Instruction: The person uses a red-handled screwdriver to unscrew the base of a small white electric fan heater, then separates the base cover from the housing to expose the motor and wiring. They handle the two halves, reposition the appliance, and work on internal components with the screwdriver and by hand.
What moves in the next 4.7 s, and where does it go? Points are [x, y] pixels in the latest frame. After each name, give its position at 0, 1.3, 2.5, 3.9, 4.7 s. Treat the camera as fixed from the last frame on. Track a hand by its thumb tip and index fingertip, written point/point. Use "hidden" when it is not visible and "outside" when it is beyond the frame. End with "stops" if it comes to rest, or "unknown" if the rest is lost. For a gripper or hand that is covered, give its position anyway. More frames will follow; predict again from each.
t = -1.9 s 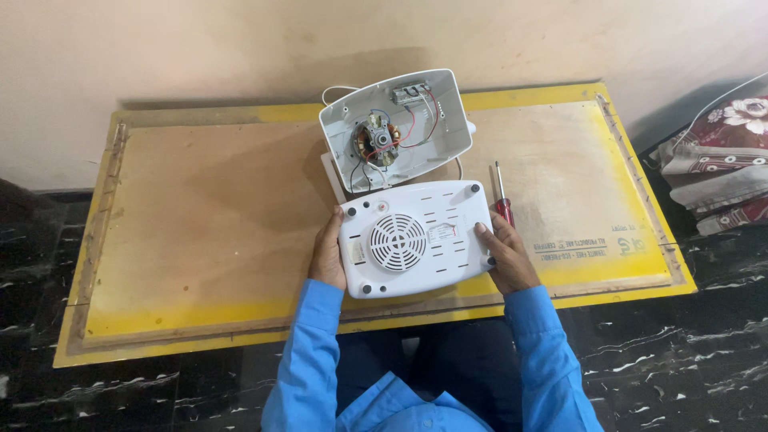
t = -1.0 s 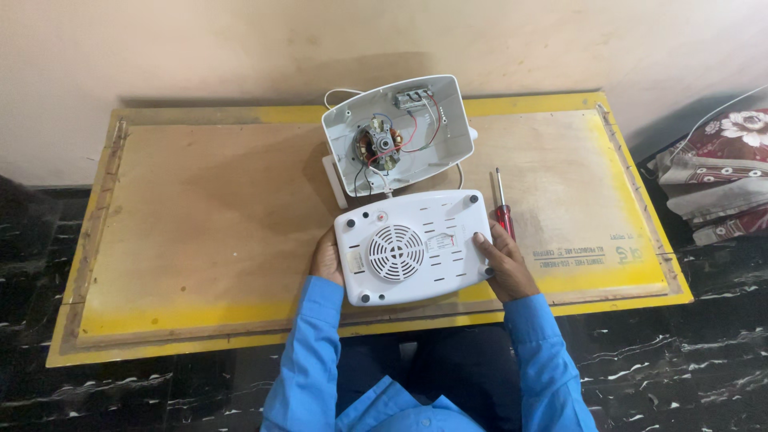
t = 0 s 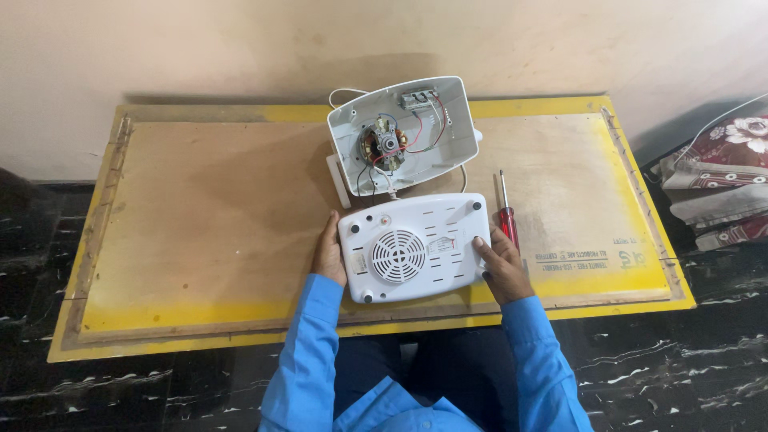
left hand: [334, 207]/[360, 207] [331, 215]/[359, 212] [345, 214]/[359, 212] [334, 223]/[353, 218] [331, 226]/[347, 218]
right hand: [477, 241]/[473, 223] [467, 246]/[462, 234] stops

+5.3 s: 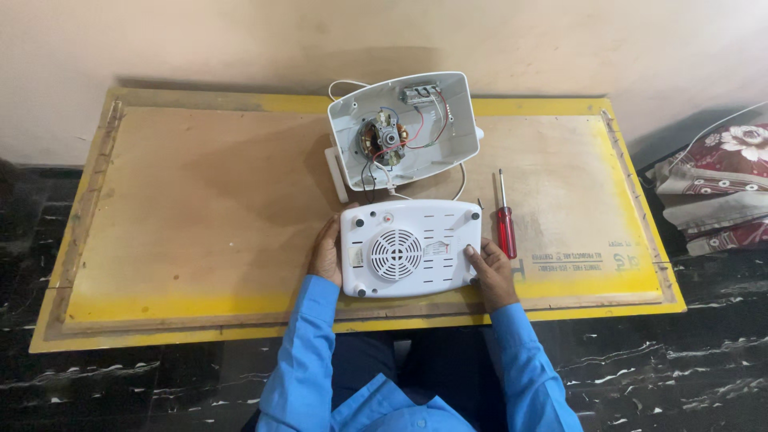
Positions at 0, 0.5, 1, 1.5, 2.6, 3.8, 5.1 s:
white vented base cover: [410, 248] [411, 248] [410, 248] [411, 248] [411, 248] [403, 241] [399, 234]
left hand: [339, 209]/[355, 200] [339, 206]/[357, 199] [345, 208]/[359, 198] [354, 212]/[361, 196] [331, 207]/[360, 200] [345, 194]/[361, 192] [344, 186]/[357, 187]
right hand: [467, 245]/[464, 235] [467, 246]/[465, 237] [467, 247]/[464, 238] [467, 248]/[465, 240] [467, 247]/[464, 235] [458, 234]/[452, 225] [468, 161]/[478, 148]

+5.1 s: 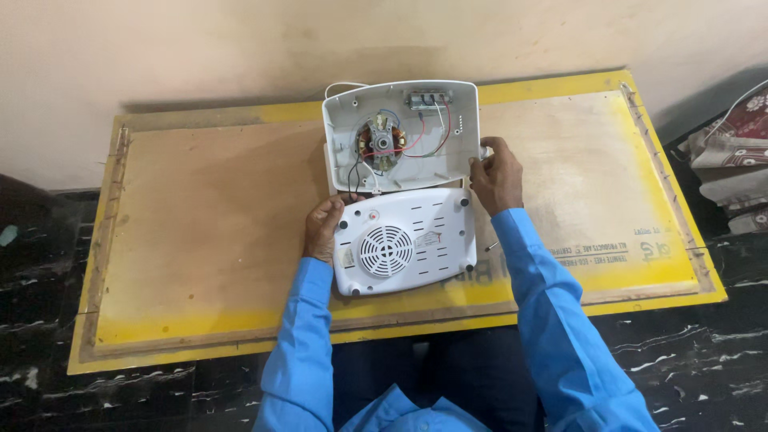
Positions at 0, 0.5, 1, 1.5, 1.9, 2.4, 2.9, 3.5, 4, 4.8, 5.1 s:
white vented base cover: [403, 241] [404, 240] [406, 236] [412, 240] [417, 244] [417, 243] [419, 244] [417, 244] [424, 227] stops
left hand: [343, 198]/[357, 196] [342, 194]/[357, 193] [323, 189]/[353, 190] [341, 192]/[361, 196] [351, 199]/[364, 197] [353, 200]/[363, 198] [361, 202]/[369, 199] [364, 200]/[369, 200] [357, 191]/[365, 190] [346, 242]/[371, 233] [347, 250]/[375, 240]
right hand: [472, 159]/[482, 144] [456, 230]/[463, 218] [463, 226]/[463, 214] [469, 232]/[468, 213] [470, 234]/[469, 214] [472, 236]/[471, 216] [474, 237]/[473, 217] [472, 235]/[472, 217] [479, 230]/[480, 202] [486, 233]/[490, 227] [494, 245]/[490, 234]

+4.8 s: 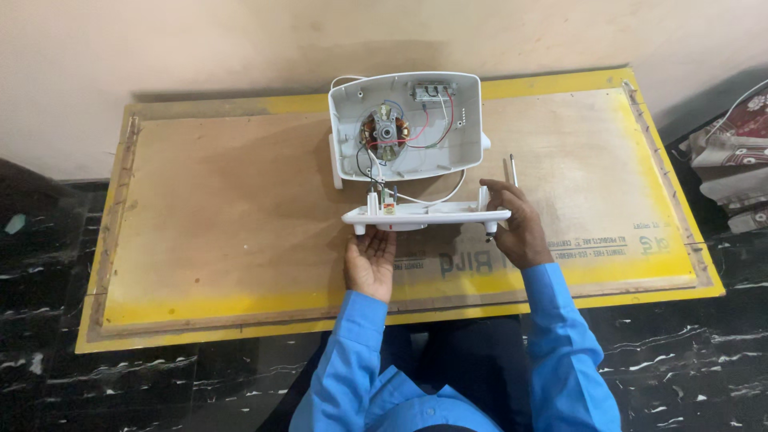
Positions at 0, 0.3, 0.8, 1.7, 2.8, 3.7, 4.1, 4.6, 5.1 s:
left hand: [348, 230]/[372, 222] [349, 238]/[377, 229] [362, 234]/[384, 229] [357, 269]/[338, 256] [355, 252]/[352, 248] [363, 252]/[359, 245] [365, 256]/[357, 243] [370, 267]/[364, 253] [398, 275]/[398, 270]
right hand: [486, 222]/[489, 215] [493, 233]/[489, 222] [512, 223]/[497, 208] [442, 274]/[433, 263] [433, 286]/[425, 279] [432, 282]/[426, 278] [434, 287]/[427, 283] [432, 288]/[426, 284] [428, 292]/[432, 281]

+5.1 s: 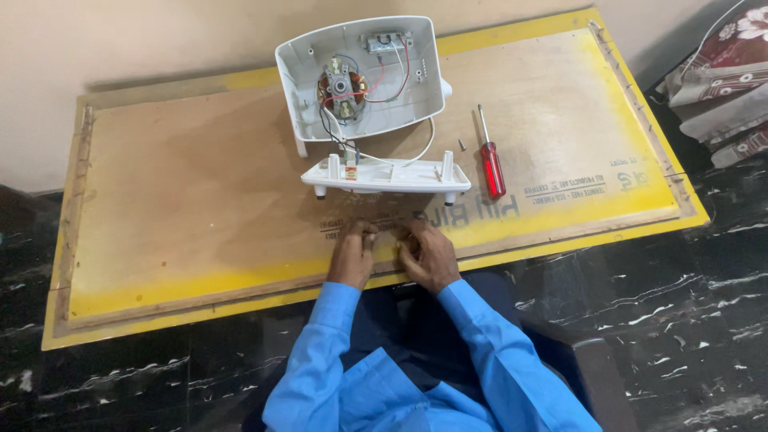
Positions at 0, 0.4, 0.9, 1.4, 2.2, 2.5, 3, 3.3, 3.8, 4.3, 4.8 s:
white vented base cover: [385, 175] [385, 175] [385, 175] [385, 175] [385, 175] [388, 177] [382, 180] [383, 182] [388, 178] [391, 190] [393, 199]
white appliance housing with motor: [360, 79] [360, 79] [360, 79] [360, 79] [360, 79] [360, 79] [360, 79] [360, 79] [359, 76] [364, 91] [362, 102]
small metal screw: hidden [398, 242] [467, 192] [462, 166] stops
left hand: [372, 234]/[371, 228] [400, 240]/[398, 228] [346, 214]/[340, 211] [347, 222]/[343, 220] [329, 212]/[304, 193] [333, 198]/[311, 164] [325, 204]/[302, 191] [318, 205]/[299, 179] [330, 205]/[317, 195] [328, 212]/[317, 207] [329, 230]/[317, 221]
right hand: [403, 246]/[406, 234] [409, 249]/[404, 240] [483, 190]/[484, 181] [478, 189]/[480, 179] [478, 201]/[477, 171] [456, 192]/[456, 165] [460, 162]/[451, 146] [473, 105]/[472, 96] [428, 96]/[428, 68] [441, 125]/[438, 97] [467, 137]/[460, 131]

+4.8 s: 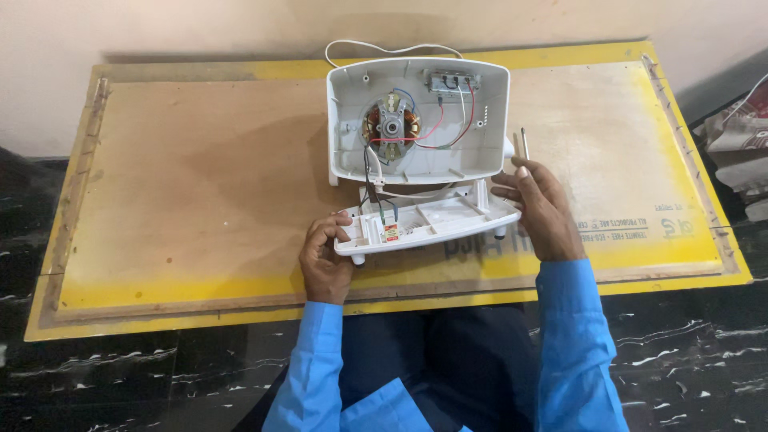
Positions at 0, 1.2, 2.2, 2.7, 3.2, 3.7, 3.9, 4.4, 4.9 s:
left hand: [355, 249]/[346, 240] [391, 253]/[359, 220] [389, 252]/[376, 232] [387, 249]/[375, 234] [386, 251]/[376, 236] [385, 262]/[375, 242] [384, 261]/[376, 244] [385, 260]/[380, 240] [385, 263]/[387, 239]
right hand: [522, 170]/[510, 160] [428, 204]/[423, 190] [379, 209]/[380, 198] [378, 216]/[378, 217] [377, 215]/[381, 218] [376, 197]/[379, 205] [379, 195]/[380, 209] [393, 223]/[394, 227] [395, 225]/[397, 229]

